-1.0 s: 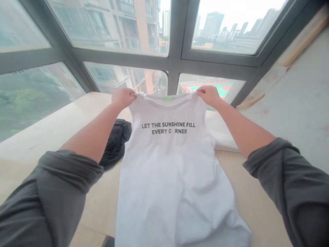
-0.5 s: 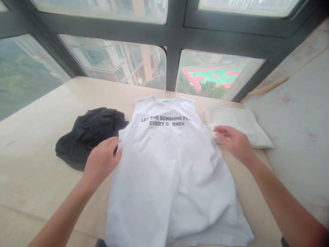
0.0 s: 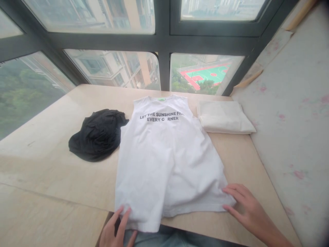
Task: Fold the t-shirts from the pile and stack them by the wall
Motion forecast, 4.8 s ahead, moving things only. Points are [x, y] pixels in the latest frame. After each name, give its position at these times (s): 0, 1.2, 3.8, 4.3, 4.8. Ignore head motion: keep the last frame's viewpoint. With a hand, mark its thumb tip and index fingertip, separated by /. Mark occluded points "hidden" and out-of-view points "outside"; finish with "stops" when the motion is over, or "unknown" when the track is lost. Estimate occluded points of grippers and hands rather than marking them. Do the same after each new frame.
white sleeveless printed t-shirt: [166, 156] [166, 156] hidden [158, 130] [162, 159]
right hand: [226, 203]/[223, 191] [232, 189]/[222, 187] unknown

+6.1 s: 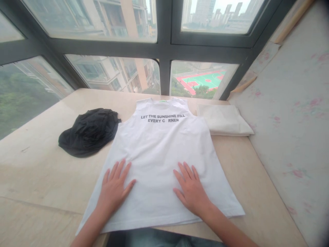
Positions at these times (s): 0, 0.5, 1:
left hand: [133, 179]/[130, 164] [125, 184]/[124, 170] [204, 240]/[208, 236]
right hand: [178, 187]/[174, 171] [204, 201]/[198, 186] [231, 223]/[226, 211]

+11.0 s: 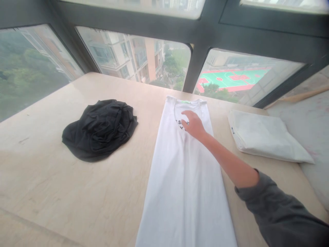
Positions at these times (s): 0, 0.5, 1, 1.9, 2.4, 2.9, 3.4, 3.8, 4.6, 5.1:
white sleeveless printed t-shirt: [185, 168] [195, 168] [208, 168] [207, 168] [207, 169] [208, 172] [206, 173] [211, 184] outside [203, 194]
right hand: [183, 121]/[181, 114] [204, 145]/[202, 137] [225, 186]/[216, 174] outside outside outside outside/[240, 241] outside outside [244, 178]/[235, 166]

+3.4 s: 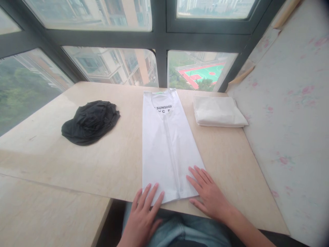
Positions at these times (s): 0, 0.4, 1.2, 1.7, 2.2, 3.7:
white sleeveless printed t-shirt: [169, 143] [169, 148] [171, 175] [169, 158] [170, 156] [168, 155]
left hand: [163, 216]/[165, 195] [151, 212]/[163, 204] unknown
right hand: [192, 200]/[187, 179] [196, 216]/[190, 196] outside [191, 141]/[188, 135] [194, 139]/[191, 134] [190, 165]/[185, 156]

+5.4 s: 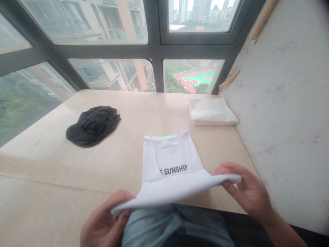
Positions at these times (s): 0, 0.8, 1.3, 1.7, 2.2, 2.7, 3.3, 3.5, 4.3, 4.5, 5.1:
white sleeveless printed t-shirt: [172, 175] [171, 154] [170, 155] [171, 156] [171, 156] [171, 156] [170, 162] [172, 162] [211, 108] stops
right hand: [223, 181]/[220, 167] [187, 127]/[185, 123] [187, 130]/[186, 128] [178, 138]/[176, 132] [179, 140]/[177, 133] [200, 146]/[201, 139] [196, 156]/[195, 155] [200, 156]/[197, 154] [232, 103]/[231, 101] [226, 105]/[224, 101] [217, 120]/[217, 115]

